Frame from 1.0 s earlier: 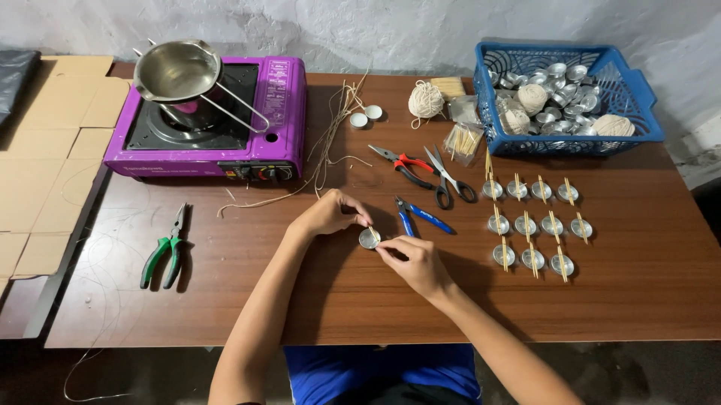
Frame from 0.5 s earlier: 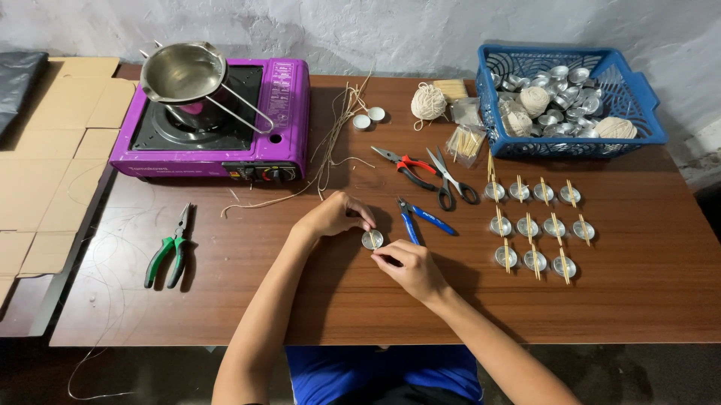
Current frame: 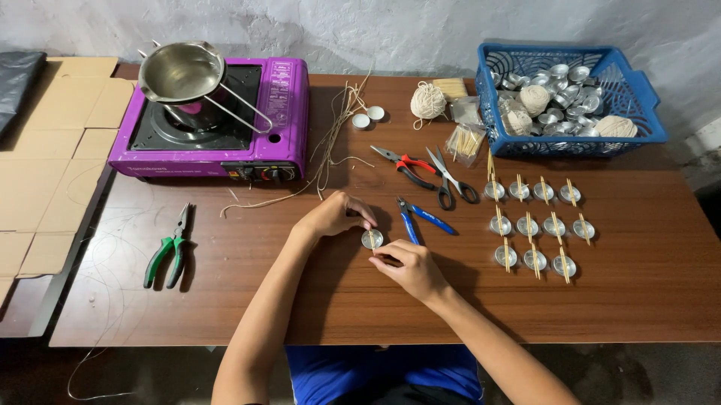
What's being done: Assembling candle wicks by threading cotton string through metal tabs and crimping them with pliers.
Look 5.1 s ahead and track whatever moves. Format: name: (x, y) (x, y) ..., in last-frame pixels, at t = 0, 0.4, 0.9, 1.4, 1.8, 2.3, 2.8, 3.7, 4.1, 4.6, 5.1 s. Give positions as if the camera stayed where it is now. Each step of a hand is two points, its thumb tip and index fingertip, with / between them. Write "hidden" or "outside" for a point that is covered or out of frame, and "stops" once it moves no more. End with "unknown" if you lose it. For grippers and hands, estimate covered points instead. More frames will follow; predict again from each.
metal tealight cup with wooden wick holder: (372, 240) (371, 239) (371, 240) (373, 238) (427, 227) (567, 245) (599, 270) (586, 267) stops
left hand: (375, 229)/(378, 224) (371, 210)/(374, 204) (365, 199)/(372, 197) (367, 198)/(373, 193) (370, 203)/(377, 198) (373, 210)/(376, 207) (372, 204)/(369, 212) (384, 191)/(389, 188) (402, 193)/(404, 196) stops
right hand: (373, 258)/(372, 254) (384, 258)/(384, 229) (379, 257)/(379, 231) (379, 250)/(379, 231) (434, 241)/(434, 220) (570, 262)/(569, 238) (602, 286)/(599, 265) (598, 286)/(597, 257) (603, 164)/(601, 153) (547, 84)/(542, 80) (548, 83)/(538, 90)

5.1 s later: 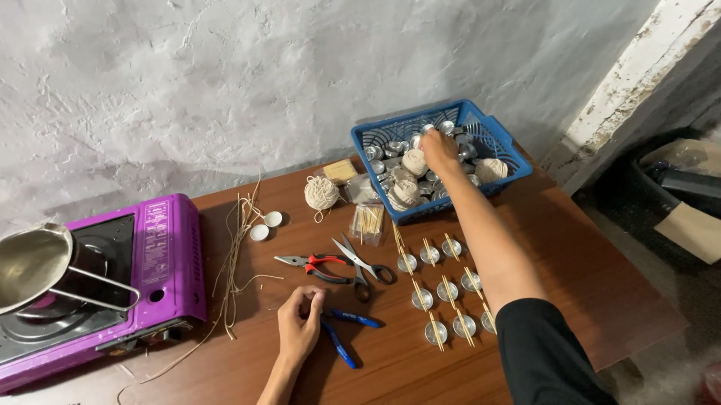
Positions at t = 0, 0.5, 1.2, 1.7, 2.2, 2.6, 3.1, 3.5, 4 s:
empty metal tealight cup: hidden (397, 153) (297, 342) (304, 353) stops
short wick with metal tab: hidden hidden hidden hidden hidden (306, 312) (313, 312) (310, 311) (280, 302)
left hand: (319, 294)/(323, 298) (315, 289)/(314, 287) (305, 348)/(298, 325) (264, 317)/(260, 307) (279, 305)/(276, 304) (305, 315)/(303, 308) (314, 317)/(310, 299) (305, 308)/(303, 301) (278, 298)/(278, 294)
right hand: (426, 143)/(422, 150) (404, 161)/(401, 161) (305, 352)/(295, 329) (314, 362)/(307, 340) (326, 337)/(322, 317) (311, 312)/(310, 300) (320, 305)/(320, 299) (318, 307)/(318, 298) (340, 342)/(355, 309)

